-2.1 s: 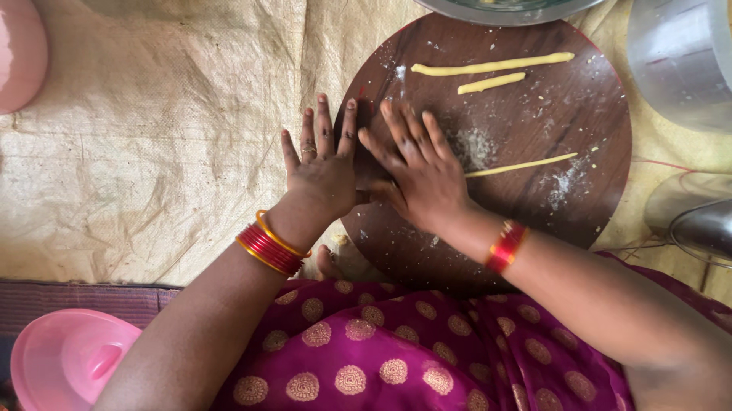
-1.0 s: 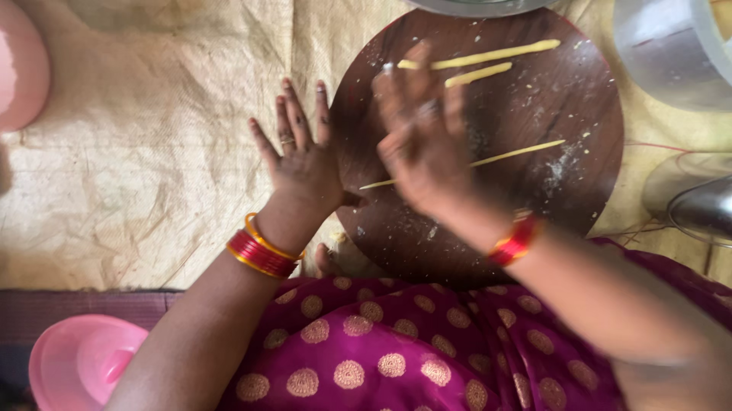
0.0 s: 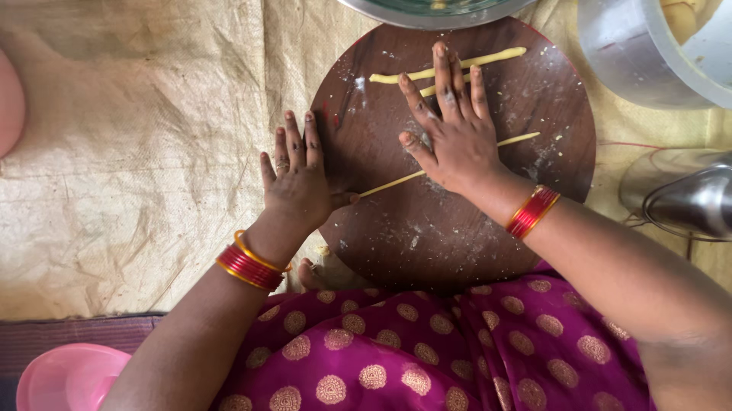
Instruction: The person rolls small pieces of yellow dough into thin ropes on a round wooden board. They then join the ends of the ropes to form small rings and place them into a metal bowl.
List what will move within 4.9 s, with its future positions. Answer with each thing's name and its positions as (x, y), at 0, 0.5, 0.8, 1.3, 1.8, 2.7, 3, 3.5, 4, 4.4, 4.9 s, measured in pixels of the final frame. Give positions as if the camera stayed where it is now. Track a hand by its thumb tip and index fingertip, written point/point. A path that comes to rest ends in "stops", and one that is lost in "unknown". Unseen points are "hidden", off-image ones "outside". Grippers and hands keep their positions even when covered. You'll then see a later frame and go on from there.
long thin yellow dough rope: (421, 174) (448, 184) (446, 158) (448, 158) (449, 169) (455, 162) (453, 163) (418, 177) (422, 185) (475, 142) (453, 163)
left hand: (360, 201)/(305, 113) (360, 202)/(306, 112) (360, 201)/(303, 110) (361, 202)/(302, 111) (360, 200)/(303, 108) (365, 205)/(307, 104) (365, 203)/(305, 102) (367, 202)/(305, 103) (367, 200)/(307, 101) (367, 198)/(302, 100) (361, 204)/(294, 101)
right hand: (403, 134)/(404, 72) (458, 167)/(455, 107) (459, 97)/(462, 33) (464, 98)/(464, 32) (472, 132)/(468, 66) (494, 121)/(490, 58) (499, 125)/(490, 64) (423, 170)/(409, 112) (409, 198)/(396, 142) (385, 125)/(376, 58) (344, 183)/(330, 129)

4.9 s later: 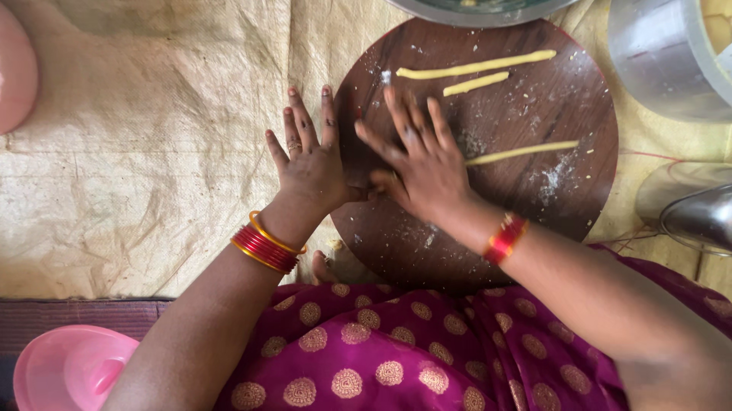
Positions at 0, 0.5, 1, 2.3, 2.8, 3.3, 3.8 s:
long thin yellow dough rope: (480, 160) (464, 159) (480, 161) (463, 163) (489, 145) (496, 140) (519, 138)
left hand: (380, 198)/(319, 88) (363, 194)/(315, 88) (317, 152)/(289, 83) (394, 178)/(367, 104) (397, 184)/(371, 103) (397, 186)/(369, 102) (392, 165)/(357, 91)
right hand: (366, 175)/(355, 119) (367, 179)/(356, 117) (342, 201)/(325, 150) (462, 143)/(472, 86) (518, 127)/(524, 70) (525, 115)/(532, 59) (566, 105)/(583, 43)

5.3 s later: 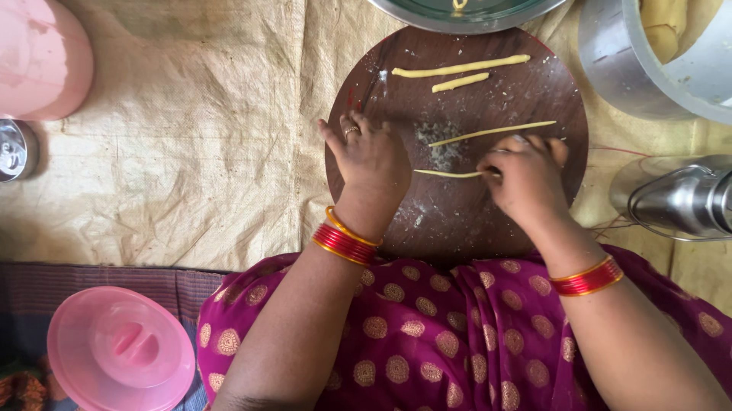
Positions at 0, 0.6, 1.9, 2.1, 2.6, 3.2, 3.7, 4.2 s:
long thin yellow dough rope: (492, 131) (487, 136) (495, 89) stops
short thin yellow dough piece: (448, 175) (463, 178) (462, 199) (457, 195) (445, 187) (445, 177) (433, 167) (489, 175)
left hand: (388, 157)/(384, 125) (429, 151)/(425, 161) (378, 58)/(336, 18) (385, 47)/(329, 7) (375, 37)/outside (367, 27)/outside (366, 22)/outside (387, 53)/(310, 11)
right hand: (486, 175)/(481, 170) (516, 138)/(518, 132) (417, 208)/(419, 158) (416, 149)/(417, 100) (448, 177)/(462, 120) (428, 180)/(442, 119) (426, 158)/(441, 90) (402, 200)/(407, 140)

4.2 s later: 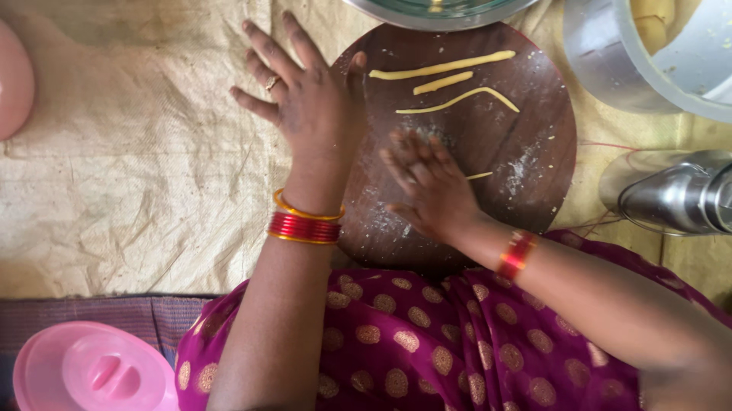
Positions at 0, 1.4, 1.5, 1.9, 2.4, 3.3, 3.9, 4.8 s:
short thin yellow dough piece: (474, 177) (417, 164) (408, 146) (423, 162) (444, 155) (437, 161) (451, 163) (512, 122)
left hand: (361, 56)/(277, 15) (356, 59)/(294, 14) (358, 61)/(291, 14) (358, 59)/(292, 13) (357, 55)/(289, 7) (362, 63)/(290, 6) (406, 104)/(413, 99) (476, 155)/(495, 145)
right hand: (386, 206)/(389, 144) (404, 162)/(408, 105) (403, 128)/(413, 67) (413, 180)/(420, 119) (445, 164)/(450, 98) (444, 141)/(446, 108) (482, 165)/(486, 160) (570, 100)/(581, 82)

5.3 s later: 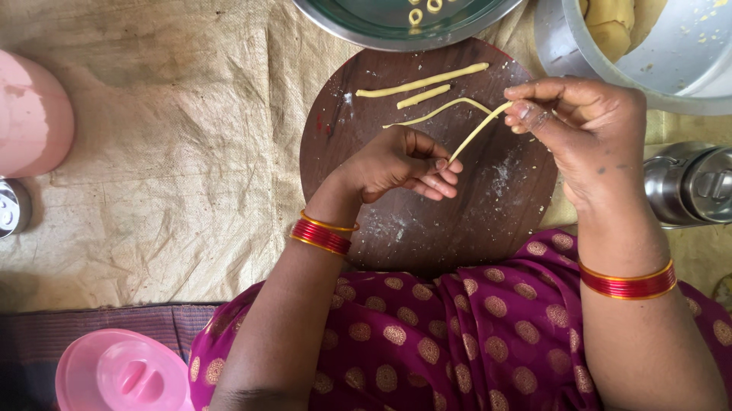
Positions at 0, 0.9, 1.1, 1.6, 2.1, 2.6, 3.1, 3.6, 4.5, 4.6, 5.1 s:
short thin yellow dough piece: (477, 130) (474, 138) (472, 140) (486, 132) (484, 134) (487, 135) (490, 117) (468, 118) (473, 127) (475, 128) (482, 128)
left hand: (446, 167)/(455, 166) (449, 176)/(459, 162) (447, 174)/(461, 161) (449, 157)/(463, 154) (448, 162)/(462, 151) (440, 164)/(461, 148) (445, 167)/(464, 152) (441, 106)/(453, 95) (456, 130)/(464, 118) (460, 135)/(467, 124) (468, 142)/(477, 138)
right hand: (517, 108)/(517, 90) (500, 126)/(501, 108) (501, 125)/(502, 107) (518, 113)/(522, 104) (518, 117)/(518, 106) (520, 118)/(521, 110) (528, 99)/(541, 81) (491, 121)/(503, 110) (488, 124)/(502, 109) (491, 121)/(506, 105) (504, 114)/(519, 96)

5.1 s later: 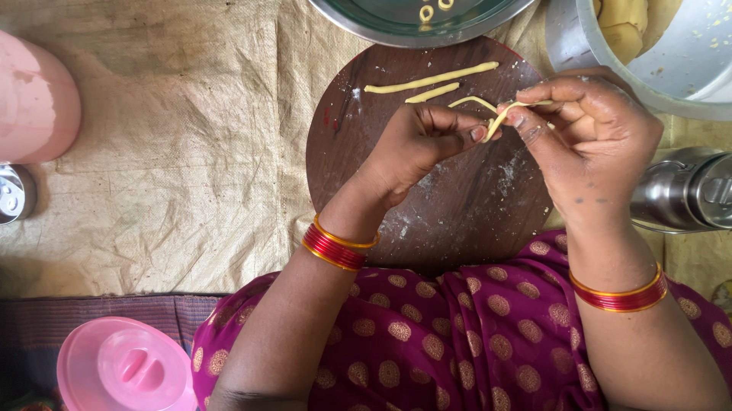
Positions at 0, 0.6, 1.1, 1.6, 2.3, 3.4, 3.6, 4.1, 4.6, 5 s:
short thin yellow dough piece: (496, 122) (490, 133) (496, 126) (503, 123) (478, 144) (450, 145) (450, 144) (470, 126) (469, 127) (462, 132)
left hand: (480, 137)/(489, 133) (473, 134)/(482, 125) (480, 142)/(493, 137) (482, 141)/(493, 136) (479, 137)/(484, 142) (458, 132)/(450, 148) (460, 129)/(459, 143) (457, 119)/(464, 130) (457, 130)/(462, 123) (452, 136)/(450, 132)
right hand: (521, 108)/(538, 89) (497, 126)/(509, 113) (514, 108)/(529, 93) (520, 104)/(530, 93) (497, 139)/(497, 123) (467, 149)/(467, 138) (464, 150)/(465, 142) (472, 131)/(464, 112) (487, 115)/(469, 112) (471, 128)/(463, 115)

